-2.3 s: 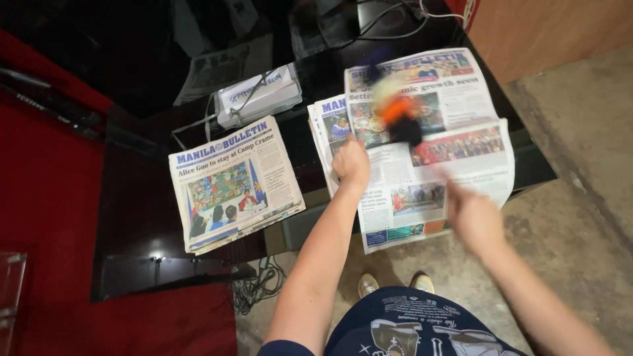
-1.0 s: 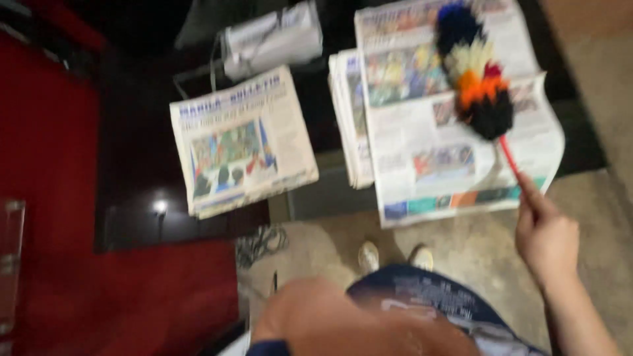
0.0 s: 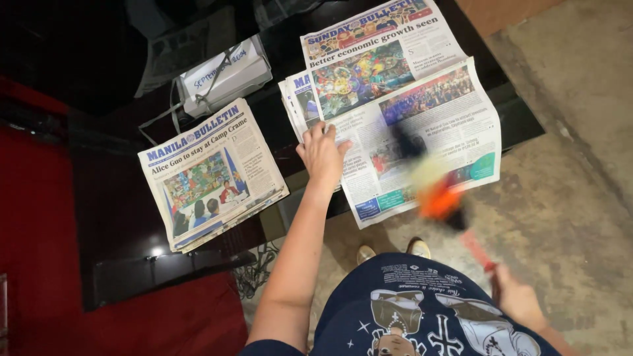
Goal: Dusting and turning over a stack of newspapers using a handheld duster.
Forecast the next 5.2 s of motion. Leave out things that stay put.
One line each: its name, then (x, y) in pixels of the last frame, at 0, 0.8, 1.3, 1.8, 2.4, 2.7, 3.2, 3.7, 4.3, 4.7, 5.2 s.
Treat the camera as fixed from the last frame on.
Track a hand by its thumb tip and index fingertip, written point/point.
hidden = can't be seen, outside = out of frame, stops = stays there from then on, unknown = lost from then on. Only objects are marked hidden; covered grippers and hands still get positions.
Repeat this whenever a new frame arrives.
multicolored feather duster with red handle: (439, 201) (421, 87) (527, 63) (542, 31) (568, 29) (540, 55) (596, 87) (591, 224) (591, 118) (566, 86) (569, 93)
Sunday Bulletin newspaper: (401, 104) (401, 104) (410, 107) (413, 101) (413, 102) (416, 111) (366, 113) (383, 116) (378, 110) (364, 114) (378, 109)
left hand: (348, 142)/(332, 128) (350, 148)/(338, 130) (350, 137)/(341, 121) (468, 210)/(464, 173) (456, 195)/(449, 192) (402, 155)/(403, 149) (256, 192)/(262, 185) (271, 192)/(274, 188) (255, 184)/(254, 183) (234, 187)/(219, 182) (284, 189)/(281, 187)
right hand: (493, 288)/(492, 273) (489, 163)/(491, 155) (494, 171)/(512, 172) (521, 151)/(529, 154) (556, 133)/(546, 149) (507, 160)/(529, 165) (535, 180)/(557, 185) (558, 214)/(580, 224) (529, 204)/(551, 209) (509, 201)/(526, 201) (541, 206)/(557, 212)

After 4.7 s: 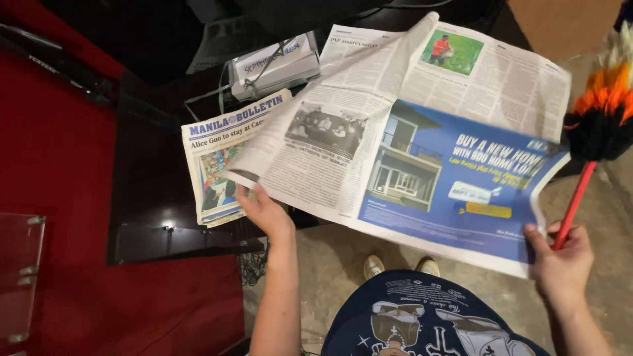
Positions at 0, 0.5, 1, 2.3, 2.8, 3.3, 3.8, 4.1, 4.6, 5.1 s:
multicolored feather duster with red handle: (603, 121) (606, 128) (404, 162) (436, 89) (395, 98) (396, 40) (507, 86) (458, 127) (435, 205) (557, 136)
Sunday Bulletin newspaper: (396, 129) (411, 126) (412, 120) (423, 115) (392, 120) (387, 126) (394, 123) (395, 113) (400, 111) (400, 111)
left hand: (258, 186)/(244, 179) (305, 193)/(302, 190) (321, 202)/(310, 192) (392, 165)/(383, 151) (340, 188)/(329, 181) (343, 201)/(327, 191) (344, 190)/(331, 183) (349, 190)/(334, 182) (367, 199)/(364, 194) (373, 201)/(373, 195)
right hand: (532, 231)/(550, 232) (565, 239)/(583, 248) (528, 190)/(529, 180) (501, 161)/(501, 154) (461, 158)/(461, 148) (464, 77)/(460, 74) (571, 165)/(565, 166) (546, 232)/(549, 218) (524, 280)/(529, 277) (502, 231)/(511, 233)

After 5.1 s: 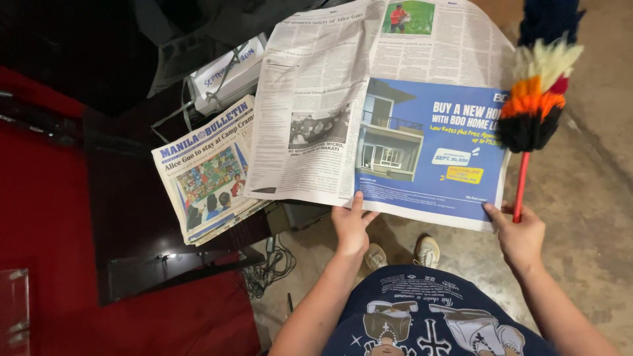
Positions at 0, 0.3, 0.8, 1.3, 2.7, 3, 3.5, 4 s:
multicolored feather duster with red handle: (534, 107) (590, 92) (553, 76) (593, 76) (564, 57) (355, 179) (388, 21) (514, 33)
Sunday Bulletin newspaper: (374, 101) (382, 99) (385, 100) (392, 107) (383, 109) (385, 108) (381, 112) (377, 107)
left hand: (358, 196)/(357, 190) (406, 223)/(413, 234) (487, 226)/(486, 193) (382, 144)/(381, 143) (262, 194)/(261, 195) (259, 196)/(262, 197) (262, 199)/(249, 207) (399, 222)/(413, 209)
right hand: (490, 209)/(499, 210) (523, 203)/(537, 197) (539, 188)/(535, 207) (554, 181)/(548, 186) (548, 156)/(556, 174) (470, 181)/(470, 174) (455, 73)/(465, 82) (568, 117)/(564, 123)

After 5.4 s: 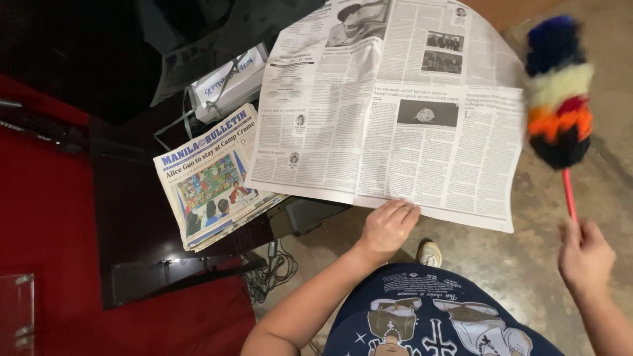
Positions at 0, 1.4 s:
multicolored feather duster with red handle: (560, 121) (607, 84)
left hand: (413, 214)/(418, 207) (470, 232)/(467, 207)
right hand: (572, 224)/(569, 234) (537, 189)/(557, 201)

